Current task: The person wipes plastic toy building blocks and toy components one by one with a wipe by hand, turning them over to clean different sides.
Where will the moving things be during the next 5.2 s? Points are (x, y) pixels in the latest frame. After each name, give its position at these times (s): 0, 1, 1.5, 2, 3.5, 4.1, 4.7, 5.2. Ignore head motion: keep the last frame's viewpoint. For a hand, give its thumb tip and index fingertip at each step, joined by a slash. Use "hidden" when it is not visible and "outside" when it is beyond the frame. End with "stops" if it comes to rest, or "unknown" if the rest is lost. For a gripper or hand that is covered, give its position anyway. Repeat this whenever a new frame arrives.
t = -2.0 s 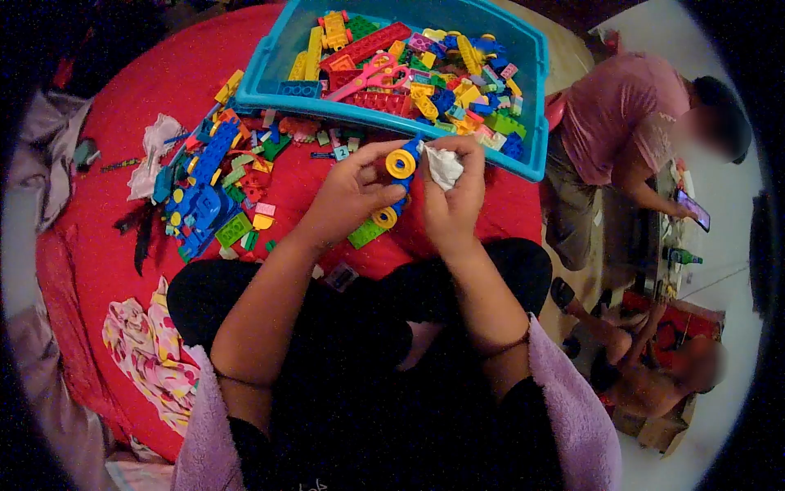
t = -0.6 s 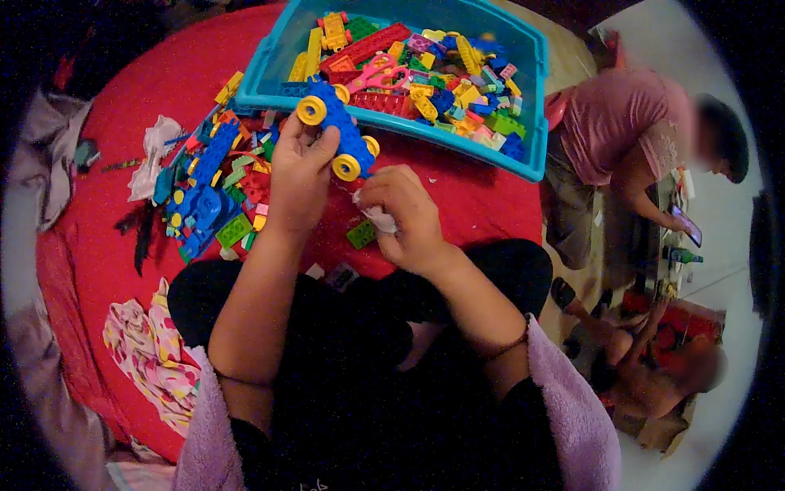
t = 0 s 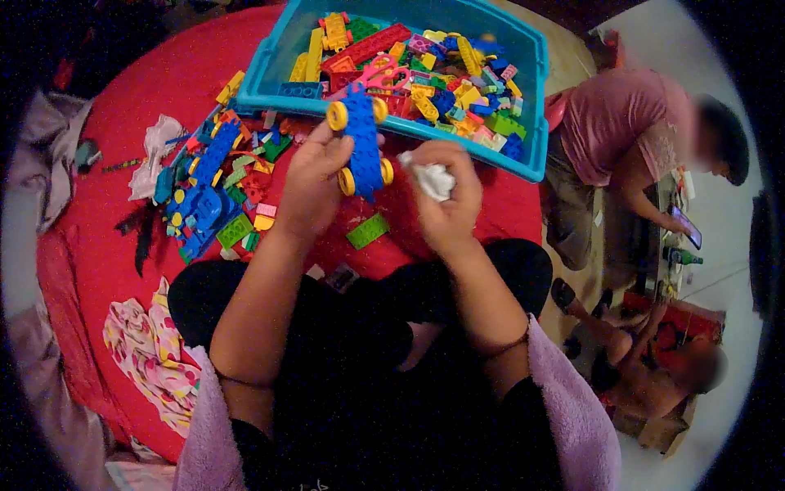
blue toy car base with yellow wheels: (362, 144) (386, 164) (381, 156) (403, 173) (373, 142) (386, 155) (395, 167) (396, 165)
crumpled white wipe: (430, 179) (441, 165) (422, 174) (442, 167) (393, 191) (418, 177) (438, 174) (454, 165)
left hand: (351, 134)/(363, 112) (372, 148)/(398, 147) (368, 148)/(385, 150) (403, 176)/(399, 169) (364, 142)/(374, 129) (381, 155)/(382, 153) (391, 167)/(390, 159) (388, 162)/(388, 162)
right hand: (412, 176)/(419, 162) (429, 148)/(439, 133) (397, 176)/(411, 153) (428, 161)/(438, 148) (393, 188)/(388, 180) (415, 175)/(415, 163) (427, 169)/(432, 160) (441, 161)/(446, 150)

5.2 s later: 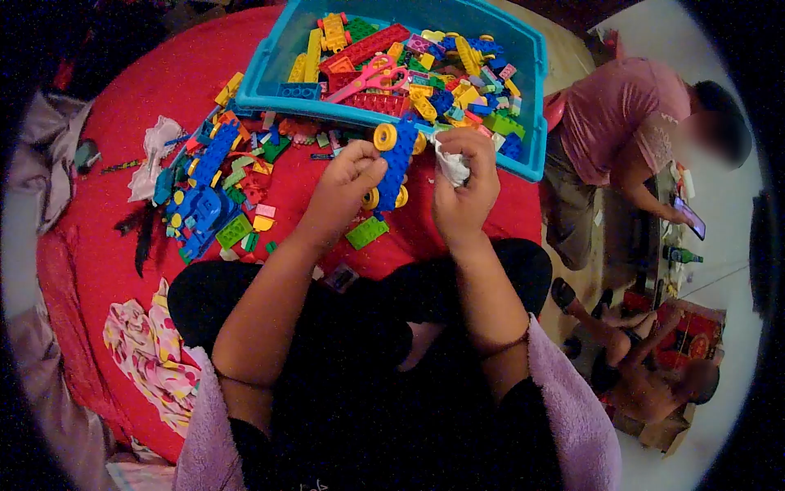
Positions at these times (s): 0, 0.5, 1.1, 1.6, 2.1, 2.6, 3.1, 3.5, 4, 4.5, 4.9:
blue toy car base with yellow wheels: (395, 164) (384, 154) (368, 155) (365, 158) (381, 178) (353, 160) (360, 159) (345, 153) (360, 161) (384, 183) (380, 176)
crumpled white wipe: (453, 164) (443, 164) (424, 176) (388, 203) (401, 183) (388, 211) (381, 202) (374, 222) (406, 184) (410, 184) (424, 176)
left hand: (387, 162)/(387, 162) (369, 141)/(385, 135) (347, 140)/(368, 144) (343, 139)/(386, 146) (363, 150)/(392, 164) (324, 139)/(363, 150) (329, 139)/(372, 152) (328, 141)/(352, 142) (339, 141)/(370, 154) (368, 160)/(381, 174) (356, 152)/(386, 167)
right hand: (439, 160)/(444, 149) (429, 159)/(438, 144) (399, 177)/(408, 160) (382, 199)/(377, 189) (401, 179)/(396, 167) (388, 208)/(378, 200) (379, 194)/(377, 184) (367, 220)/(363, 209) (395, 187)/(399, 167) (407, 172)/(402, 162) (417, 172)/(420, 154)

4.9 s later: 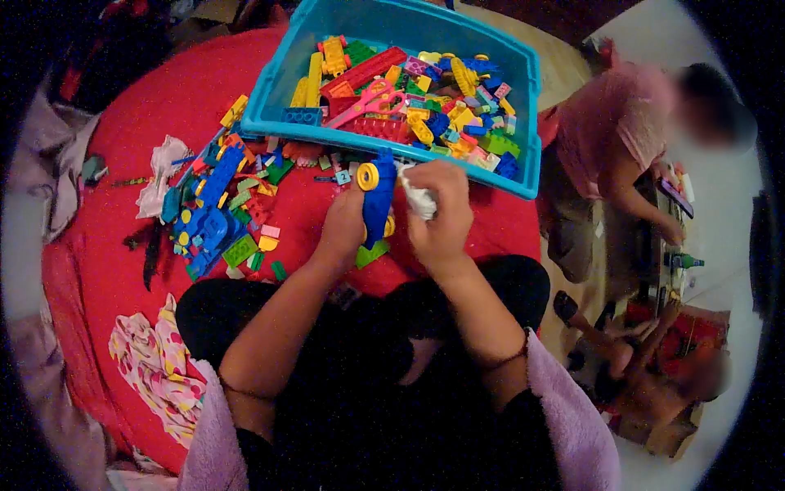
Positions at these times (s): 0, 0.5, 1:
blue toy car base with yellow wheels: (379, 199) (350, 181) (477, 114)
crumpled white wipe: (420, 200) (393, 212) (464, 177)
left hand: (355, 177)/(385, 191) (332, 162)/(355, 164) (355, 173)/(360, 170)
right hand: (413, 196)/(414, 180) (382, 215)/(386, 190) (489, 131)/(463, 130)

